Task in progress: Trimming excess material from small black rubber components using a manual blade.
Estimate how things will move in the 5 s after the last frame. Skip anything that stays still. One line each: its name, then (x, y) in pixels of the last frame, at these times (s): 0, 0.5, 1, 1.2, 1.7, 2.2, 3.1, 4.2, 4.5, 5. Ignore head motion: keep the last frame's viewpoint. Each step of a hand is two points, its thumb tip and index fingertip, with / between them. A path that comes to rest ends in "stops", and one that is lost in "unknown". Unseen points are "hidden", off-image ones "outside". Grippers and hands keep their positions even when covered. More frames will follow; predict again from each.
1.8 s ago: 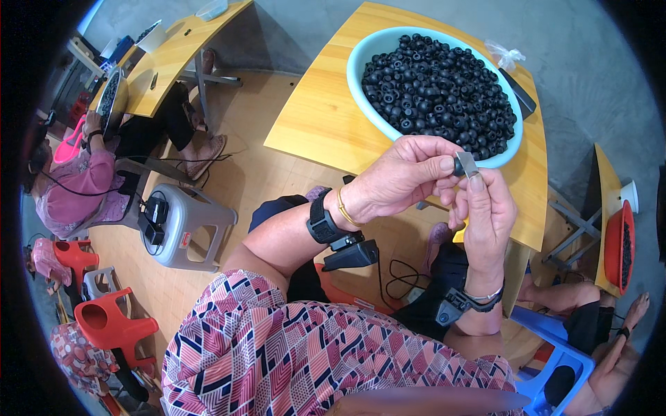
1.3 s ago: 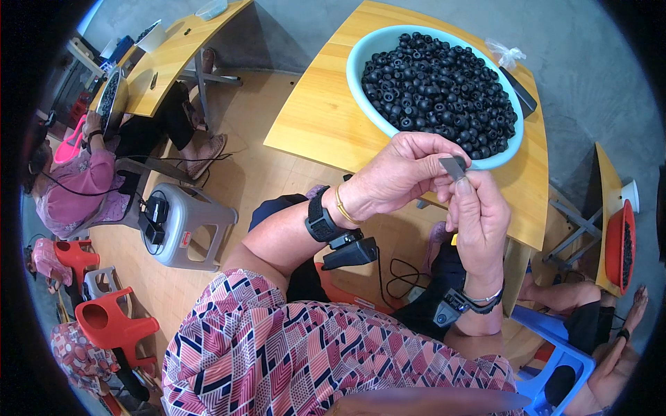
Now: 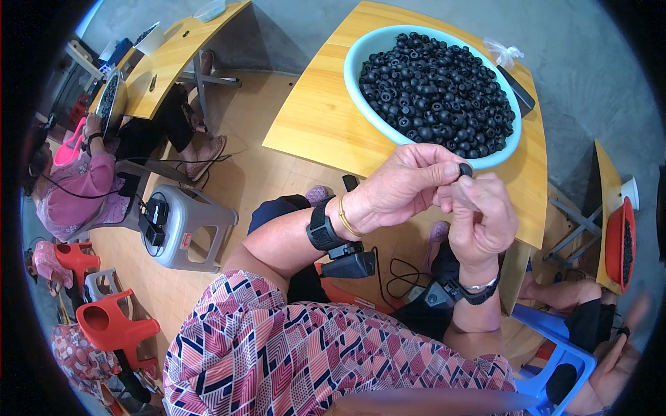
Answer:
yellow-handled trimming knife: (483, 194) (484, 177) (473, 176) (468, 178) (472, 176) (461, 180) (492, 192) (547, 271) (555, 274) (536, 197)
small black rubber cap: (465, 171) (460, 163) (459, 165) (458, 165) (459, 166) (461, 163) (463, 185) hidden hidden hidden
left hand: (451, 166)/(463, 170) (449, 160)/(467, 161) (449, 160)/(465, 161) (448, 161)/(467, 161) (448, 159)/(464, 162) (451, 162)/(467, 162) (451, 171)/(465, 185) (425, 133)/(418, 128) (423, 133)/(411, 129) (419, 134)/(409, 131)
right hand: (457, 190)/(468, 179) (490, 179)/(470, 185) (481, 176)/(460, 187) (476, 177)/(455, 188) (481, 177)/(460, 188) (461, 182)/(448, 188) (462, 192)/(469, 182) (551, 264)/(548, 266) (557, 271)/(555, 269) (543, 190)/(541, 175)

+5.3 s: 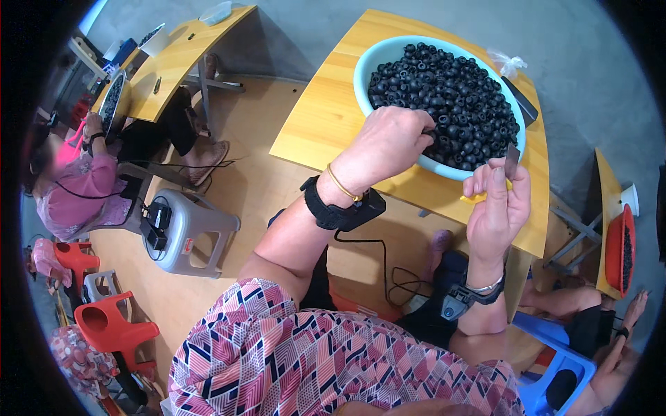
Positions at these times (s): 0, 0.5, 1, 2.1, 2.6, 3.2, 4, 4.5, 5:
yellow-handled trimming knife: (505, 180) (497, 184) (500, 207) (501, 209) (510, 190) (489, 195) (485, 195) (482, 193) (475, 197)
small black rubber cap: (431, 134) (464, 168) (478, 195) (482, 181) (471, 180) stops
left hand: (427, 141)/(425, 130) (457, 151)/(471, 141) (470, 188)/(479, 188) (472, 181)/(484, 178) (465, 174)/(479, 180) (463, 173)/(480, 174) (462, 175)/(477, 178) stops
right hand: (500, 174)/(494, 166) (475, 183)/(482, 159) (474, 202)/(480, 184) (479, 190)/(491, 182) (513, 192)/(497, 182) (494, 196)/(477, 197) (491, 196)/(472, 197) (489, 194)/(471, 195) (475, 198)/(462, 202)

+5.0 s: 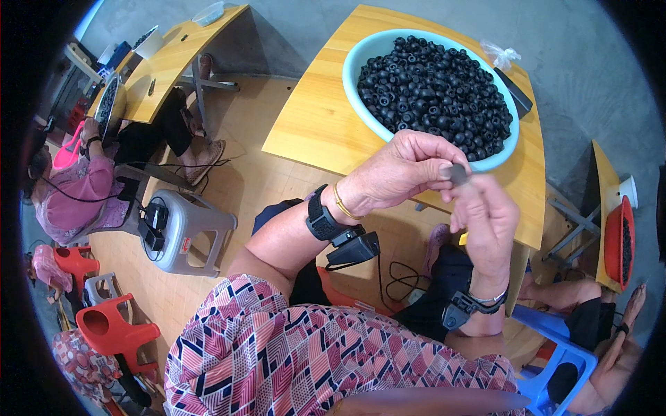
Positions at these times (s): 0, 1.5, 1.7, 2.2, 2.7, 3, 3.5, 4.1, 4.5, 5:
yellow-handled trimming knife: (464, 187) (461, 183) (496, 194) (485, 208) (473, 213) (486, 195) (475, 203) (488, 180) (470, 183) (508, 213)
small black rubber cap: (459, 170) (459, 165) (459, 168) (464, 176) (460, 165) (462, 168) (461, 170) (457, 164) (461, 168) (502, 203)
left hand: (449, 167)/(463, 169) (450, 164)/(464, 164) (449, 165)/(465, 166) (454, 171)/(467, 174) (450, 158)/(466, 162) (450, 161)/(470, 163) (450, 167)/(466, 165) (449, 159)/(469, 162) (452, 164)/(470, 166) (475, 201)/(478, 201)
right hand: (465, 189)/(451, 193) (466, 187)/(452, 187) (471, 188)/(473, 176) (463, 189)/(470, 177) (453, 194)/(458, 181) (462, 183)/(473, 169) (460, 187)/(467, 176) (487, 184)/(476, 175) (475, 182)/(461, 183) (483, 213)/(493, 194)

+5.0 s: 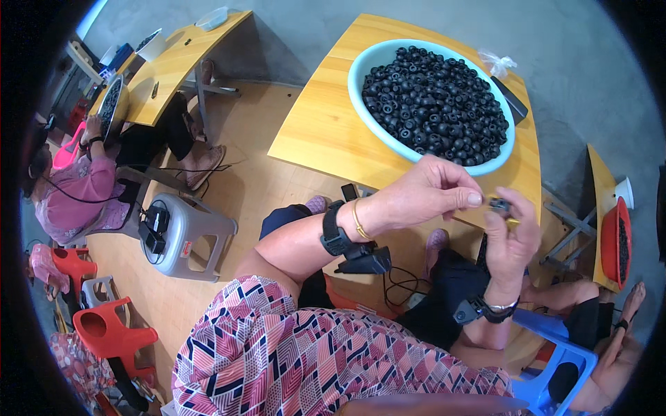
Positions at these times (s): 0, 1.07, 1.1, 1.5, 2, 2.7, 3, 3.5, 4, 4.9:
yellow-handled trimming knife: (506, 215) (540, 248) (533, 242) (479, 179) (481, 191) (482, 201) (490, 202) (492, 194) (494, 185) (479, 187)
small black rubber cap: hidden (452, 149) (449, 152) (457, 177) (463, 183) (463, 196) (468, 181) (469, 179) (464, 173) (465, 174)
left hand: (474, 205)/(477, 205) (439, 146)/(446, 147) (442, 151)/(451, 153) (450, 178)/(458, 174) (461, 187)/(468, 182) (457, 194)/(463, 194) (456, 182)/(467, 178) (458, 177)/(470, 175) (453, 169)/(469, 171) (455, 169)/(470, 169)
right hand: (482, 216)/(491, 197) (538, 238)/(540, 228) (533, 228)/(535, 217) (464, 182)/(466, 162) (460, 191)/(461, 171) (458, 204)/(459, 182) (468, 191)/(472, 176) (466, 195)/(478, 185) (502, 188)/(485, 186) (484, 187)/(465, 187)

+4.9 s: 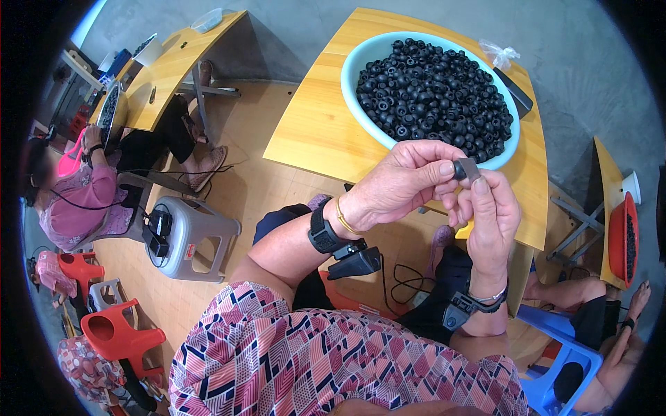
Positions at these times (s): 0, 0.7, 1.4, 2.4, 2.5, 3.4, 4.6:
yellow-handled trimming knife: (475, 183) (473, 181) (453, 186) (471, 185) (470, 185) (491, 194) (571, 264)
small black rubber cap: (459, 170) (457, 168) (456, 169) (455, 171) (455, 171) (455, 184) hidden
left hand: (448, 165)/(465, 163) (447, 162)/(464, 163) (449, 168)/(460, 166) (445, 167)/(462, 166) (445, 167)/(462, 166) (446, 177)/(463, 182) (418, 169)/(422, 176)
right hand: (480, 183)/(460, 183) (479, 180)/(460, 183) (459, 188)/(445, 191) (476, 185)/(458, 192) (476, 184)/(457, 190) (467, 194)/(473, 184) (566, 251)/(574, 247)

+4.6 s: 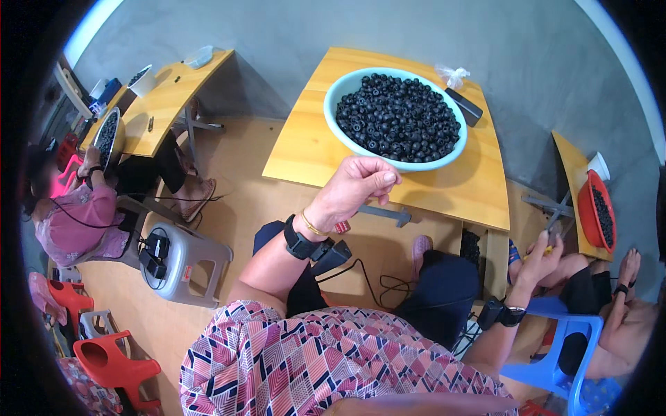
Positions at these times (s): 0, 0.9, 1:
yellow-handled trimming knife: (547, 248) (412, 214) (410, 213)
left hand: (390, 177)/(394, 183) (407, 241)/(409, 246) (400, 244)/(403, 250)
right hand: (540, 237)/(547, 232) (405, 215)/(399, 206) (396, 220)/(396, 200)

